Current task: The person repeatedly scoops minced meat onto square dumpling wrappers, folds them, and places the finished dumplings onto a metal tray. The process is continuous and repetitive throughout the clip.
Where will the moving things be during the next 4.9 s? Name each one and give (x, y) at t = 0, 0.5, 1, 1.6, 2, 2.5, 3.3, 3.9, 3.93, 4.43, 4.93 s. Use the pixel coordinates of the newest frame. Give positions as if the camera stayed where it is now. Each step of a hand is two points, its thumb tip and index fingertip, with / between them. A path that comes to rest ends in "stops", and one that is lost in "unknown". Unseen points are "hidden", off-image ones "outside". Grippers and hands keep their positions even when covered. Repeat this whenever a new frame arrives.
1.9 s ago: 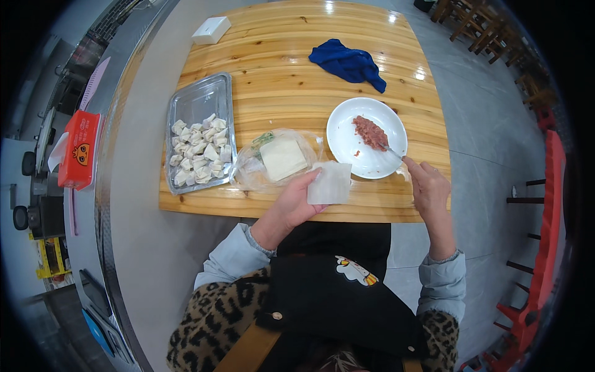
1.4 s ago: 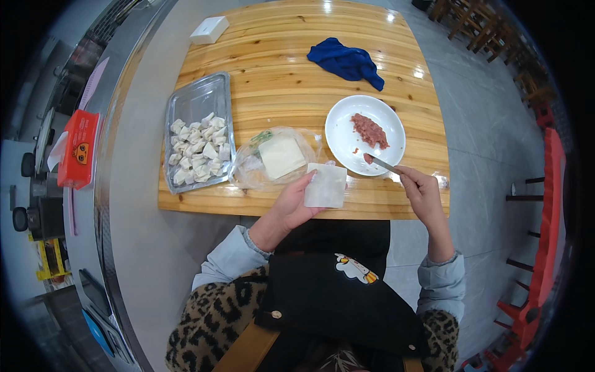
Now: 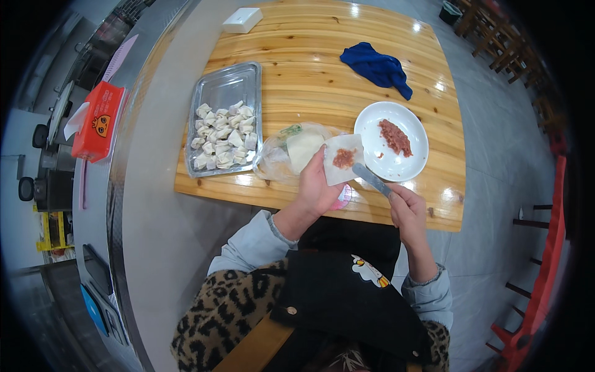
metal spreading knife: (375, 181) (369, 179) (381, 188) (376, 188) (362, 191) (375, 189) (391, 180) (387, 181) (388, 181) (410, 157) (412, 162)
square dumpling wrapper: (344, 159) (353, 165) (340, 161) (358, 172) (347, 162) (356, 171) (264, 126) (214, 107) stops
square dumpling wrapper: (304, 152) (304, 152) (304, 152) (304, 152) (304, 152) (304, 152) (304, 152) (318, 149) (319, 149) (307, 148) (347, 182)
left hand: (324, 146)/(347, 136) (333, 146)/(362, 139) (328, 138)/(346, 131) (355, 156)/(368, 157) (335, 140)/(347, 148) (359, 166)/(366, 164) (218, 103)/(215, 98) (320, 156)/(316, 149) (320, 156)/(316, 150) (292, 127)/(314, 126) (332, 164)/(351, 162)
right hand: (391, 193)/(382, 185) (384, 191)/(374, 181) (397, 203)/(391, 192) (388, 198)/(382, 188) (379, 203)/(371, 195) (386, 199)/(378, 190) (405, 197)/(398, 187) (402, 198)/(394, 189) (402, 198)/(395, 189) (423, 180)/(420, 168) (424, 181)/(418, 166)

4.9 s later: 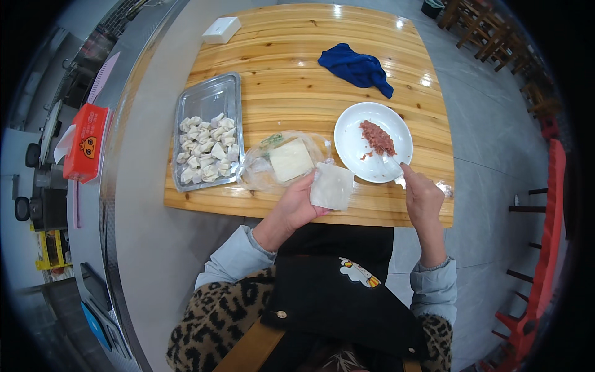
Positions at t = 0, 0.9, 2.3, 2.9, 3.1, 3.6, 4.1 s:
metal spreading knife: (396, 161) (356, 170) (352, 183) (361, 190) (362, 187) (351, 194) (365, 189)
square dumpling wrapper: (331, 187) (337, 175) (338, 169) (336, 168) (339, 169) (329, 165) (337, 169)
left hand: (315, 170)/(334, 166) (321, 159)/(340, 156) (321, 157)/(343, 150) (324, 148)/(337, 143) (332, 155)/(346, 151) (317, 147)/(334, 149) (344, 168)/(350, 165)
right hand: (411, 179)/(403, 165) (371, 187)/(368, 176) (368, 197)/(360, 188) (376, 202)/(370, 192) (376, 200)/(369, 190) (368, 205)/(360, 196) (375, 201)/(368, 191)

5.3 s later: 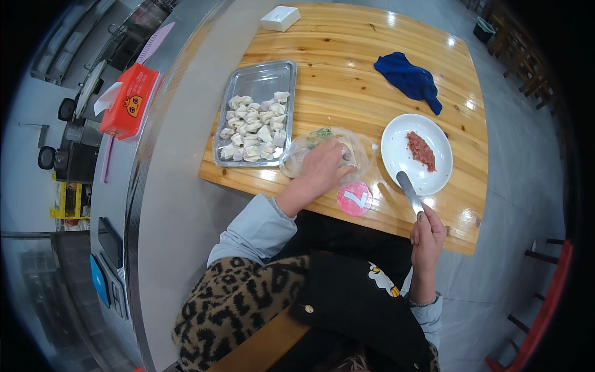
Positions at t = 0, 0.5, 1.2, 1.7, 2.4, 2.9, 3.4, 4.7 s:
metal spreading knife: (411, 193) (406, 194) (371, 178) (363, 182) (365, 181) (425, 164) (423, 170) (409, 183)
square dumpling wrapper: (347, 153) (346, 152) (343, 154) (342, 153) (319, 151) (340, 151) (364, 183) (373, 187)
left hand: (351, 167)/(344, 157) (347, 164)/(343, 157) (343, 161)/(338, 161) (344, 157)/(336, 157) (323, 137)/(325, 136) (327, 138)/(346, 132) (356, 166)/(373, 167) (365, 169)/(381, 173)
right hand: (422, 214)/(418, 201) (417, 215)/(413, 203) (386, 196)/(382, 185) (375, 195)/(371, 187) (378, 194)/(374, 186) (432, 191)/(432, 175) (433, 197)/(428, 177) (420, 202)/(419, 191)

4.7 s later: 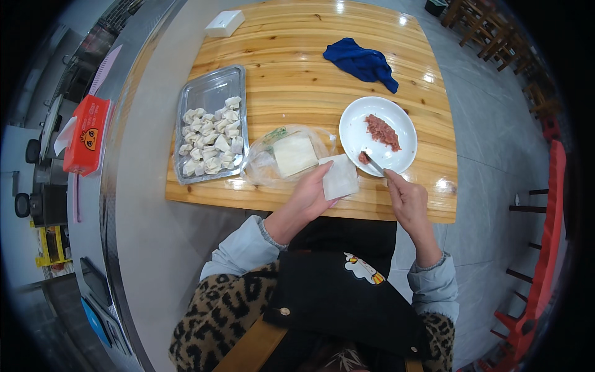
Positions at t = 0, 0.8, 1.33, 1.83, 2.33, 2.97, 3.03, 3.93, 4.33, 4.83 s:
metal spreading knife: (376, 166) (343, 184) (361, 170) (361, 176) (350, 168) (390, 143) (394, 144) (358, 172) (363, 174) (368, 182)
square dumpling wrapper: (338, 177) (327, 164) (340, 157) (341, 156) (341, 155) (343, 158) (343, 157) (343, 158) (347, 158) (336, 155)
left hand: (328, 160)/(345, 161) (305, 152)/(327, 147) (315, 145)/(342, 136) unknown
right hand: (390, 182)/(387, 172) (373, 208)/(358, 189) (376, 186)/(372, 171) (380, 191)/(372, 179) (378, 198)/(365, 177) (399, 169)/(396, 156) (405, 160)/(402, 152) (374, 186)/(367, 177) (380, 186)/(372, 175) (384, 196)/(377, 187)

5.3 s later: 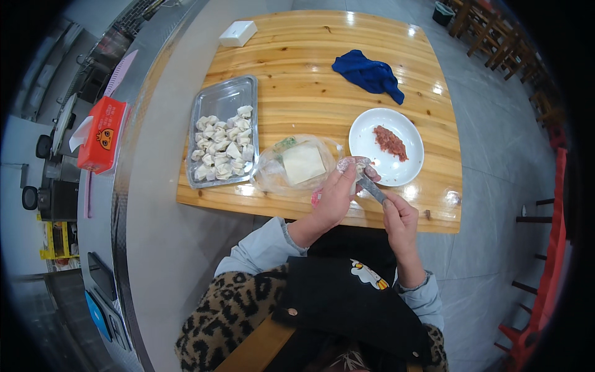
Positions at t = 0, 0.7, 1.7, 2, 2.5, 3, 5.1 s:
metal spreading knife: (374, 191) (371, 195) (385, 182) (384, 184) (387, 183) (394, 154) (374, 181)
square dumpling wrapper: (360, 173) (349, 171) (232, 114) stops
square dumpling wrapper: (303, 164) (303, 164) (303, 164) (311, 159) (308, 161) (322, 177) (353, 167)
left hand: (351, 162)/(366, 161) (351, 166)/(359, 170) (270, 128)/(271, 120) (317, 171)/(311, 164) (307, 161)/(303, 159) (312, 160)/(328, 157) (329, 150)/(361, 145)
right hand: (386, 202)/(379, 192) (380, 205)/(373, 195) (400, 200)/(393, 190) (398, 203)/(392, 191) (400, 202)/(394, 190) (403, 173)/(400, 158) (392, 197)/(384, 189)

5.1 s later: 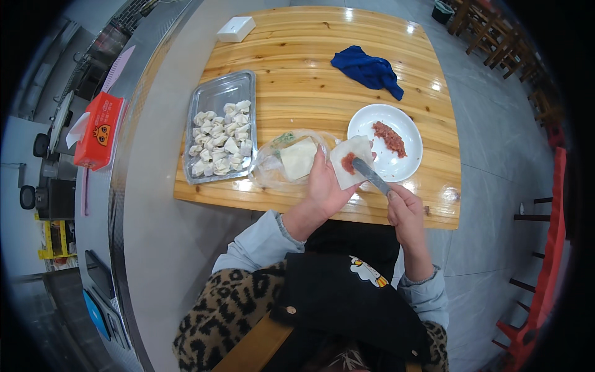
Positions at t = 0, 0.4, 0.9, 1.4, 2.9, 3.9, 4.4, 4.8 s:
metal spreading knife: (373, 177) (370, 181) (375, 192) (369, 188) (389, 182) (388, 180) (416, 156) (401, 173)
square dumpling wrapper: (352, 162) (356, 170) (349, 164) (346, 162) hidden (220, 107) stops
square dumpling wrapper: (298, 158) (298, 158) (298, 158) (298, 158) (298, 158) (288, 148) (313, 154) (342, 178)
left hand: (328, 145)/(360, 140) (342, 155)/(362, 152) (341, 148)/(351, 145) (337, 148)/(352, 157) (219, 100)/(213, 96) (282, 139)/(288, 139) (298, 144)/(315, 134) (327, 159)/(343, 158)
right hand: (392, 193)/(383, 185) (384, 195)/(377, 186) (387, 201)/(380, 194) (383, 204)/(375, 195) (403, 200)/(395, 190) (402, 198)/(395, 189) (428, 180)/(427, 167) (426, 193)/(415, 177)

